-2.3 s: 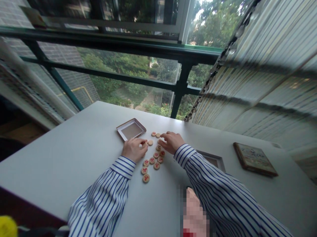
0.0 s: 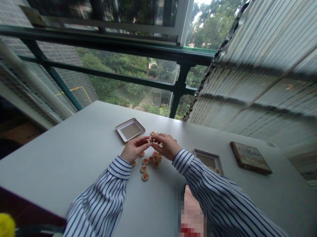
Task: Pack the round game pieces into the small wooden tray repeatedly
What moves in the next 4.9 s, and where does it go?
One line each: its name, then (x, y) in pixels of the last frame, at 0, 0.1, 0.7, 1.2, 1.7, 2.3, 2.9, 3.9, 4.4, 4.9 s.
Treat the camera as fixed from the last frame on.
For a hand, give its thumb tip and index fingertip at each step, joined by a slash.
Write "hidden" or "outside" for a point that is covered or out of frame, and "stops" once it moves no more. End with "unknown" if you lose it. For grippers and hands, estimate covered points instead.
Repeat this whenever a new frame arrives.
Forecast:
round wooden chess piece with black character: (151, 140) (151, 140) (152, 143) (153, 144) (166, 147) (187, 152) (200, 152) (195, 154) (195, 156) (198, 156)
left hand: (151, 145)/(151, 137) (151, 145)/(151, 137) (152, 148)/(152, 141) (154, 150)/(153, 141) (165, 153)/(166, 143) (188, 158)/(186, 148) (200, 157)/(198, 150) (195, 160)/(192, 151) (196, 160)/(194, 152) (200, 162)/(198, 153)
right hand: (152, 144)/(150, 140) (152, 144)/(150, 140) (164, 142)/(161, 135) (189, 145)/(185, 137) (206, 147)/(202, 138) (216, 155)/(209, 147) (218, 157)/(211, 150) (221, 154)/(215, 151) (217, 156)/(211, 153) (214, 157)/(208, 154)

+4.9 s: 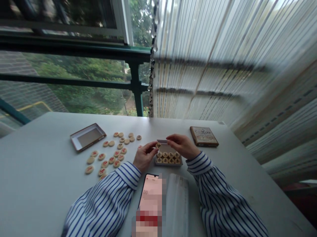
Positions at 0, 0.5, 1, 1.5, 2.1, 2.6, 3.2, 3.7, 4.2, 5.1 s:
round wooden chess piece with black character: (158, 145) (165, 138) (166, 140) (163, 144) stops
left hand: (158, 149)/(158, 142) (165, 142)/(165, 135) (167, 144)/(167, 138) (161, 145)/(163, 142) stops
right hand: (168, 142)/(165, 140) (171, 139)/(169, 136) (168, 141)/(166, 139) (166, 144)/(164, 144) (164, 147)/(162, 145) (163, 148)/(161, 145) (164, 146)/(162, 144) (163, 147)/(161, 145) (164, 145)/(161, 145) (163, 149)/(161, 144)

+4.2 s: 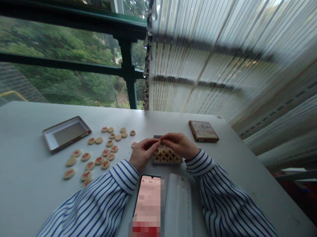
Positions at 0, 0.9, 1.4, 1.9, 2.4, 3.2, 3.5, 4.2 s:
round wooden chess piece with black character: (161, 142) (162, 143) (169, 140) (176, 142) (175, 144) stops
left hand: (160, 144)/(160, 142) (159, 143)/(159, 141) (156, 143)/(156, 141) (155, 143)/(155, 141) (153, 145)/(155, 142) stops
right hand: (163, 142)/(159, 142) (162, 147)/(159, 141) (171, 143)/(168, 139) (177, 144)/(176, 142) stops

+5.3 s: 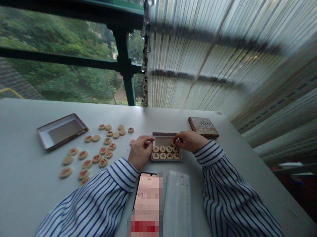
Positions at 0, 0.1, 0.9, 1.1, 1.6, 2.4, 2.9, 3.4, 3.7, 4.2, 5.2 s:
left hand: (152, 143)/(155, 140) (152, 143)/(155, 140) (152, 143)/(155, 140) (152, 143)/(155, 140) (152, 143)/(155, 140) (152, 143)/(155, 140) (152, 142)/(155, 140) (153, 142)/(154, 138) (152, 143)/(153, 139) (148, 150)/(151, 145) (100, 145)/(104, 139)
right hand: (177, 143)/(174, 142) (177, 143)/(174, 142) (177, 143)/(174, 142) (177, 143)/(174, 141) (177, 143)/(174, 141) (177, 142)/(174, 140) (179, 133)/(178, 134) (179, 130)/(178, 131) (179, 131)/(178, 131) (176, 133)/(174, 132) (142, 138)/(141, 137)

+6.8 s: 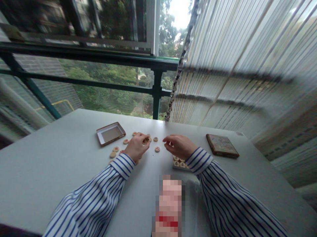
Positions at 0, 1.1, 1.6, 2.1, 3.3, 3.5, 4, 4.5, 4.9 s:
round wooden chess piece with black character: (146, 140) (173, 145) (174, 149) (177, 151) (177, 150) (177, 150) (181, 149) (189, 147) (188, 151)
left hand: (149, 142)/(150, 138) (175, 148)/(173, 143) (177, 152)/(175, 146) (179, 155)/(178, 149) (176, 149)/(176, 148) (176, 149)/(177, 148) (173, 150)/(173, 148) (174, 153)/(174, 149) (174, 154)/(174, 150)
right hand: (166, 145)/(163, 143) (187, 145)/(183, 142) (184, 148)/(181, 146) (180, 151)/(178, 150) (179, 154)/(176, 150) (178, 154)/(176, 150) (181, 153)/(180, 149) (190, 149)/(188, 147) (188, 152)/(188, 151)

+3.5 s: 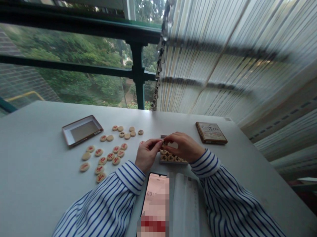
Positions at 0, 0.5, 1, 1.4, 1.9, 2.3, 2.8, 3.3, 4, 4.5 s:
round wooden chess piece with black character: (164, 144) (168, 142) (178, 138) (177, 143) (176, 144) stops
right hand: (165, 148)/(163, 143) (168, 146)/(167, 142) (178, 141)/(177, 138) (176, 144)/(176, 142) (176, 146)/(175, 143) (177, 146)/(175, 142) (177, 146)/(174, 144) (178, 147)/(174, 145) (178, 147)/(174, 145) (180, 144)/(177, 142)

